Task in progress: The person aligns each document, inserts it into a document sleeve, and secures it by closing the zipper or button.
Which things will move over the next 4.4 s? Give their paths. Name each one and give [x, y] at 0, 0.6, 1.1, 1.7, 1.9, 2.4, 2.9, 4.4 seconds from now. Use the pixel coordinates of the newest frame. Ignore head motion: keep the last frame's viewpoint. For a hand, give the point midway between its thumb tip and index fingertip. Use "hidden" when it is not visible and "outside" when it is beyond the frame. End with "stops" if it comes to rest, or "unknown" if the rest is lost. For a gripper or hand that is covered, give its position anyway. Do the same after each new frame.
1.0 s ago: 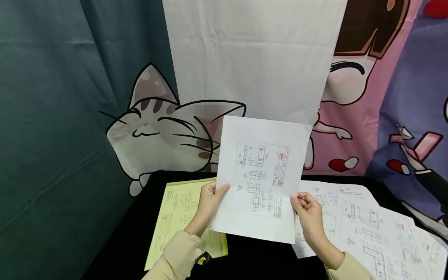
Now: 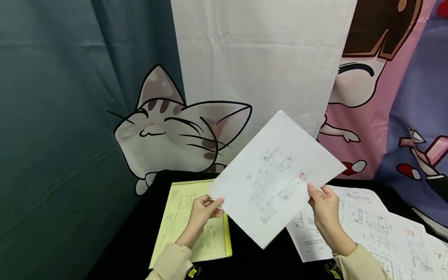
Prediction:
white technical drawing sheet: [274, 179] [264, 178] [248, 185] [246, 209] [248, 212] [250, 212] [262, 182] [237, 205]
left hand: [222, 200] [229, 191] [215, 192] [210, 204] [212, 207] [211, 207] [219, 203] [220, 204]
right hand: [309, 183] [298, 190] [305, 190] [293, 198] [289, 201] [292, 201] [300, 194] [285, 215]

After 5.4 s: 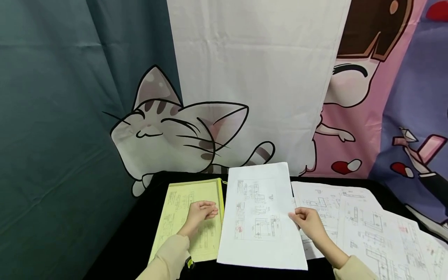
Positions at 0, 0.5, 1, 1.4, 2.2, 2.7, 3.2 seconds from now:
white technical drawing sheet: [261, 215] [268, 226] [268, 230] [267, 231] [264, 226] [261, 226] [258, 222]
yellow zippered document sleeve: [190, 222] [189, 220] [190, 218] [191, 221] [199, 228] [200, 230] [204, 229]
left hand: [215, 208] [221, 222] [219, 218] [218, 218] [227, 230] [229, 233] [234, 230]
right hand: [289, 218] [294, 222] [292, 228] [290, 227] [290, 223] [287, 222] [282, 221]

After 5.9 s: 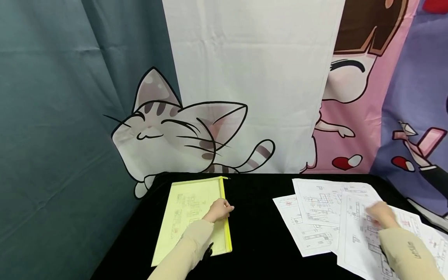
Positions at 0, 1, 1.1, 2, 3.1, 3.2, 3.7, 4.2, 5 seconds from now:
white technical drawing sheet: [377, 239] [341, 222] [338, 220] [270, 192] [265, 144] [263, 144] [261, 146] [256, 165] [255, 190]
left hand: [232, 211] [256, 213] [259, 210] [246, 189] [250, 184] [253, 181] [247, 181] [224, 187] [215, 195]

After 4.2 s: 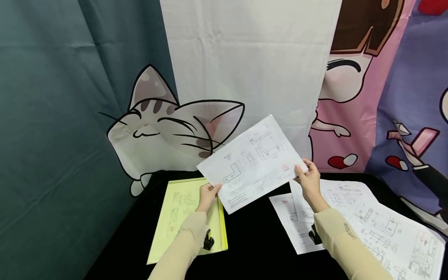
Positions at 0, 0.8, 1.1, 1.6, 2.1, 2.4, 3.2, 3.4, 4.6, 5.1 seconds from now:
white technical drawing sheet: [252, 164] [251, 189] [254, 179] [242, 175] [240, 176] [238, 175] [222, 187] [225, 193] [269, 209] [268, 218]
left hand: [221, 185] [212, 193] [207, 186] [226, 186] [226, 183] [225, 183] [208, 190] [209, 193] [223, 211] [218, 212]
right hand: [296, 164] [289, 180] [294, 176] [280, 186] [276, 188] [275, 189] [277, 190] [274, 187] [291, 200] [287, 207]

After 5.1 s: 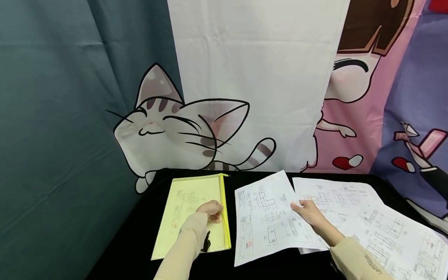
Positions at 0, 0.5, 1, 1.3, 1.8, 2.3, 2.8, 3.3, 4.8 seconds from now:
white technical drawing sheet: [272, 218] [269, 225] [267, 222] [268, 221] [266, 217] [262, 221] [247, 219] [227, 219] hidden
yellow zippered document sleeve: [193, 215] [193, 215] [199, 221] [204, 223] [211, 223] [210, 223] [215, 221] [227, 219] [196, 213]
left hand: [222, 211] [221, 210] [229, 216] [232, 219] [236, 217] [238, 217] [243, 217] [251, 214] [224, 218]
right hand: [291, 207] [286, 212] [283, 210] [285, 209] [283, 206] [288, 220] [273, 221] [253, 217] unknown

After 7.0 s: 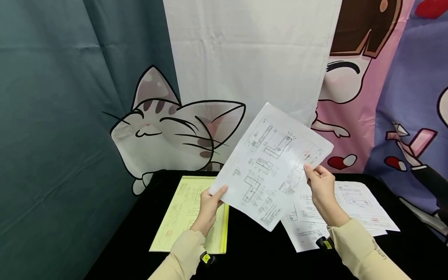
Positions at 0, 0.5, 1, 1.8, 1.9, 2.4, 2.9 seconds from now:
white technical drawing sheet: [270, 166] [260, 168] [249, 177] [240, 192] [241, 195] [249, 191] [251, 180]
left hand: [227, 186] [228, 181] [216, 185] [206, 194] [208, 195] [207, 197] [214, 198]
right hand: [305, 164] [297, 169] [306, 175] [289, 182] [289, 184] [291, 185] [297, 183]

